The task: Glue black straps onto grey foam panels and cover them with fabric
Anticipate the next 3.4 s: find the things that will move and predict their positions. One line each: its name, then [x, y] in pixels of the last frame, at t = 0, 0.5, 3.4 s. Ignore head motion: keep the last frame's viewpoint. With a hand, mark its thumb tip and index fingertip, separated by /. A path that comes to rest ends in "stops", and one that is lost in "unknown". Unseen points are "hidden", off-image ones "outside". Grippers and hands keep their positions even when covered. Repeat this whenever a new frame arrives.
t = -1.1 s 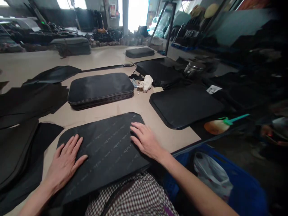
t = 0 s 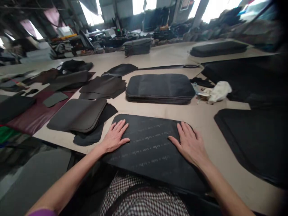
black fabric-covered panel with printed lettering: [152, 150] [161, 145] [161, 145]
left hand: [129, 138]/[128, 123] [131, 130]/[127, 118] unknown
right hand: [172, 136]/[179, 124] [173, 135]/[179, 124] [220, 167]/[218, 159]

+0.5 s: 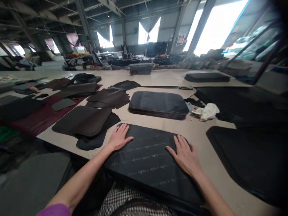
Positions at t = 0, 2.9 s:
right hand: [169, 147]/[175, 137] [212, 179]/[210, 171]

